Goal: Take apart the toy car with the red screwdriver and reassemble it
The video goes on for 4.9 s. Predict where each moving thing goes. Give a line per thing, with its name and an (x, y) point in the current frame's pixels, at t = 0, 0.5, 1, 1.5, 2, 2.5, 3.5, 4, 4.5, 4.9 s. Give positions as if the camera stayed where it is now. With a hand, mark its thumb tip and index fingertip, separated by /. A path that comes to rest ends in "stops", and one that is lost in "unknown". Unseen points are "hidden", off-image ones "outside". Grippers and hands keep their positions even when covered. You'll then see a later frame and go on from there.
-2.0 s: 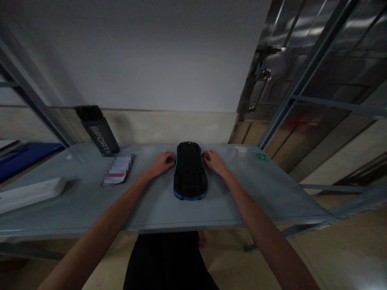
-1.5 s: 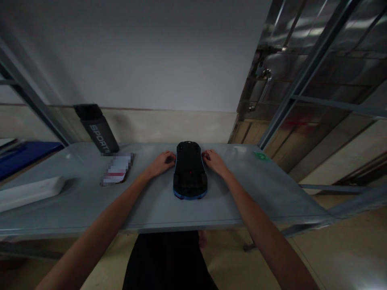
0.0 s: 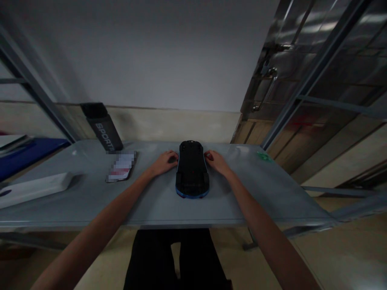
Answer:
red screwdriver: hidden (210, 164) (210, 148) stops
left hand: (177, 162)/(178, 162) (178, 165)/(178, 163) (179, 163)/(180, 163) (179, 164)/(180, 164) (174, 153)/(177, 148) (181, 158)/(179, 144) (181, 158)/(181, 144) (181, 158)/(181, 145) (182, 157)/(183, 144) (182, 157)/(185, 146)
right hand: (206, 158)/(203, 157) (207, 160)/(204, 158) (208, 144)/(210, 142) (208, 144)/(209, 140) (205, 146)/(206, 143) (207, 147)/(200, 138) (206, 148)/(201, 142) (207, 148)/(201, 143) (206, 148)/(203, 141) (206, 149)/(204, 138)

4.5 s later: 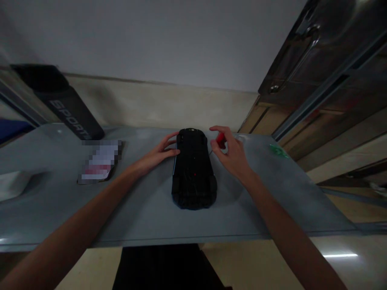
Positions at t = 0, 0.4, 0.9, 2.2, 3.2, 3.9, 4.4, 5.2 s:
red screwdriver: (219, 142) (218, 141) (218, 142) (220, 143) (219, 142) (216, 142) (220, 142) (191, 145)
left hand: (180, 152)/(180, 134) (180, 152)/(184, 137) (180, 152)/(185, 145) (181, 151)/(185, 144) (181, 151)/(185, 145) (178, 159)/(186, 144) (178, 160)/(185, 144) (177, 155)/(184, 145)
right hand: (212, 142)/(209, 132) (211, 143)/(210, 129) (213, 143)/(208, 133) (212, 142)/(209, 137) (211, 142)/(207, 137) (213, 144)/(204, 134) (213, 140)/(208, 137) (184, 142)/(187, 147)

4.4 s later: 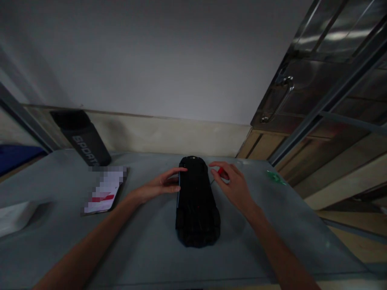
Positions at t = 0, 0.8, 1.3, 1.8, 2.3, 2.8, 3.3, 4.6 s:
red screwdriver: (220, 173) (194, 175) (179, 169) (182, 170) (182, 172) (181, 172) stops
left hand: (181, 189)/(188, 171) (180, 183)/(186, 172) (181, 185)/(186, 170) (180, 184)/(185, 177) stops
right hand: (214, 171)/(209, 167) (188, 174)/(190, 177) (177, 167)/(179, 174) (176, 171)/(176, 175) (177, 173)/(177, 176) (177, 172)/(177, 175) (178, 173)/(176, 175) (176, 171)/(174, 172)

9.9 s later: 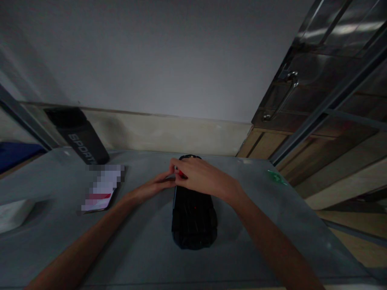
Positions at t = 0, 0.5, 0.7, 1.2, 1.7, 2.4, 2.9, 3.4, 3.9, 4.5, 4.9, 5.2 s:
red screwdriver: (180, 172) (177, 172) (178, 174) (176, 171) (225, 168) hidden hidden hidden hidden hidden hidden hidden
black toy car chassis: (194, 201) (194, 201) (194, 201) (194, 201) (194, 201) (194, 201) (193, 203) (193, 204) (194, 217) (236, 210) (234, 207) (234, 206)
left hand: (177, 184)/(183, 177) (177, 184)/(183, 176) (177, 183)/(182, 175) (177, 183)/(183, 178) (178, 183)/(174, 156) (179, 184)/(184, 164) stops
right hand: (175, 177)/(171, 176) (172, 174)/(170, 171) (174, 177)/(169, 174) (173, 172)/(170, 172) (221, 162)/(217, 157) (206, 158)/(202, 163) (202, 149)/(193, 152) (202, 149)/(192, 154) (182, 190)/(187, 163) (244, 195)/(236, 189) (233, 184)/(224, 192) unknown

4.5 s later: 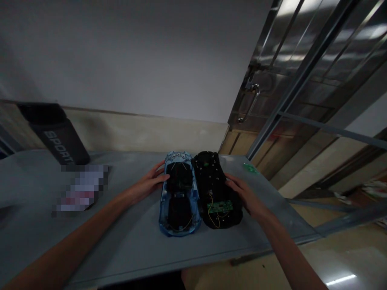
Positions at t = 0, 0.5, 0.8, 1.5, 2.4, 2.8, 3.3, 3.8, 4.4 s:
right hand: (223, 181)/(217, 178) (214, 173)/(208, 182) unknown

